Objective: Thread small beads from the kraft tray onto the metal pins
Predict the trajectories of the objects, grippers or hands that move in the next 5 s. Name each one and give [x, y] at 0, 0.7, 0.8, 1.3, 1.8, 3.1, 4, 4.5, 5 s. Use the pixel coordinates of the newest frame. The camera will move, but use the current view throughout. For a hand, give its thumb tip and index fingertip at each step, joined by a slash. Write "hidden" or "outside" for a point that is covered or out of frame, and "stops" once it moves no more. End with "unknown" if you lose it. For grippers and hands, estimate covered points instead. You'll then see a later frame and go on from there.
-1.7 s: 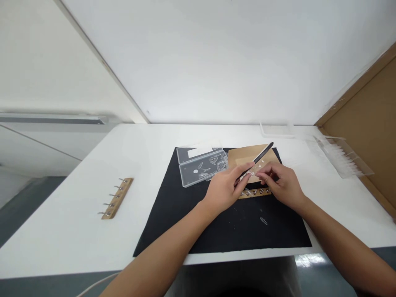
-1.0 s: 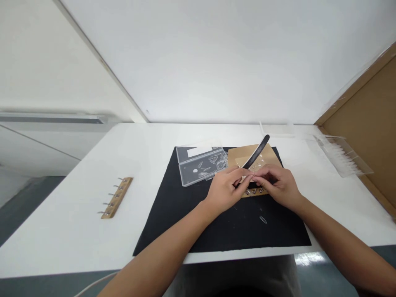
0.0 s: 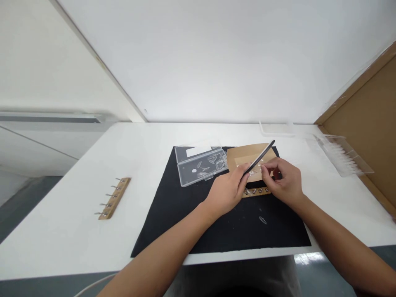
clear false nail tip: [260, 165] [259, 166] [259, 166] [254, 178] [255, 179] [260, 165] [261, 162] [259, 162] [256, 166]
left hand: [247, 176]/[250, 165] [248, 178]/[251, 167] [248, 178]/[251, 167] [246, 174]/[250, 163] [251, 182]/[255, 178] [245, 174]/[249, 165] stops
right hand: [262, 168]/[264, 170] [262, 167]/[264, 171] [261, 167]/[264, 171] [255, 177]/[258, 181] [256, 179]/[258, 183] [262, 168]/[264, 172] [262, 165]/[266, 172] [260, 166]/[264, 173] [257, 169]/[262, 176]

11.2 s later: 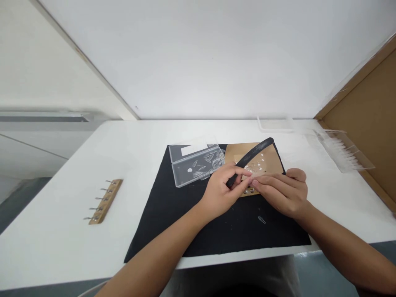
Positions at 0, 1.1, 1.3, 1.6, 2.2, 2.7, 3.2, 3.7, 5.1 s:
black curved nail file: [250, 156] [254, 162] [253, 162] [252, 156] [259, 164] [256, 164] stops
clear false nail tip: [252, 177] [250, 180] [250, 179] [251, 176] [260, 166] [260, 165] [261, 162] stops
left hand: [250, 178]/[251, 175] [252, 183]/[250, 184] [251, 180]/[250, 184] [247, 177]/[251, 178] [246, 180]/[254, 164] [246, 178]/[251, 165] [244, 175]/[246, 168] [244, 174]/[245, 169] [244, 175]/[242, 170]
right hand: [259, 183]/[257, 188] [255, 183]/[254, 182] [257, 182]/[253, 179] [258, 176]/[257, 178] [262, 165]/[266, 169] [262, 164]/[266, 169] [262, 162]/[267, 167] [263, 162]/[268, 167] [266, 162]/[270, 167]

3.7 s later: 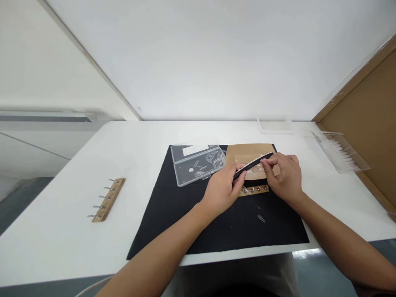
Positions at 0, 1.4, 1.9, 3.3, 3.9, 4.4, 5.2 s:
clear false nail tip: [261, 162] [263, 162] [264, 160] [261, 162] [258, 166] [253, 163] [252, 165]

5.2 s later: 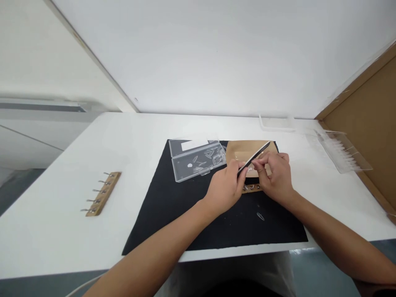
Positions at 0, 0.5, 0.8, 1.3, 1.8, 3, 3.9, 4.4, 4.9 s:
clear false nail tip: [253, 162] [253, 165] [250, 169] [251, 173] [256, 176] [255, 178] [257, 179] [257, 181] [253, 181]
left hand: [246, 170]/[246, 166] [243, 168]/[243, 162] [242, 169]/[248, 164] [249, 173]/[250, 171] [257, 179]/[255, 177] [259, 181]/[255, 181] [257, 182]/[253, 185] [257, 182]/[252, 186] [251, 180]/[251, 184]
right hand: [257, 158]/[262, 163] [256, 163]/[263, 169] [255, 172]/[262, 178] [257, 176]/[258, 182] [257, 180]/[260, 187] [253, 179]/[257, 176] [252, 181]/[259, 177] [254, 183]/[259, 180] [256, 190]/[260, 181]

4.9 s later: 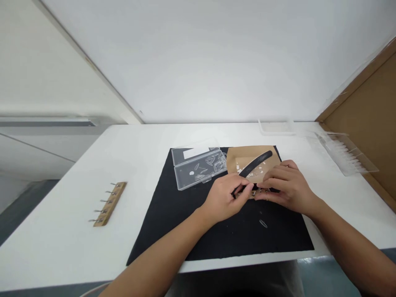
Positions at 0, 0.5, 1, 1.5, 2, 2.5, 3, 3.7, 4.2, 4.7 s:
right hand: [257, 196]/[261, 187] [253, 198]/[259, 188] [252, 198]/[258, 189] [251, 196]/[260, 190] [252, 197]/[259, 191] [251, 197]/[261, 191] [253, 200]/[258, 188] [253, 197]/[259, 193] [264, 240]/[266, 224] [261, 228]/[265, 226]

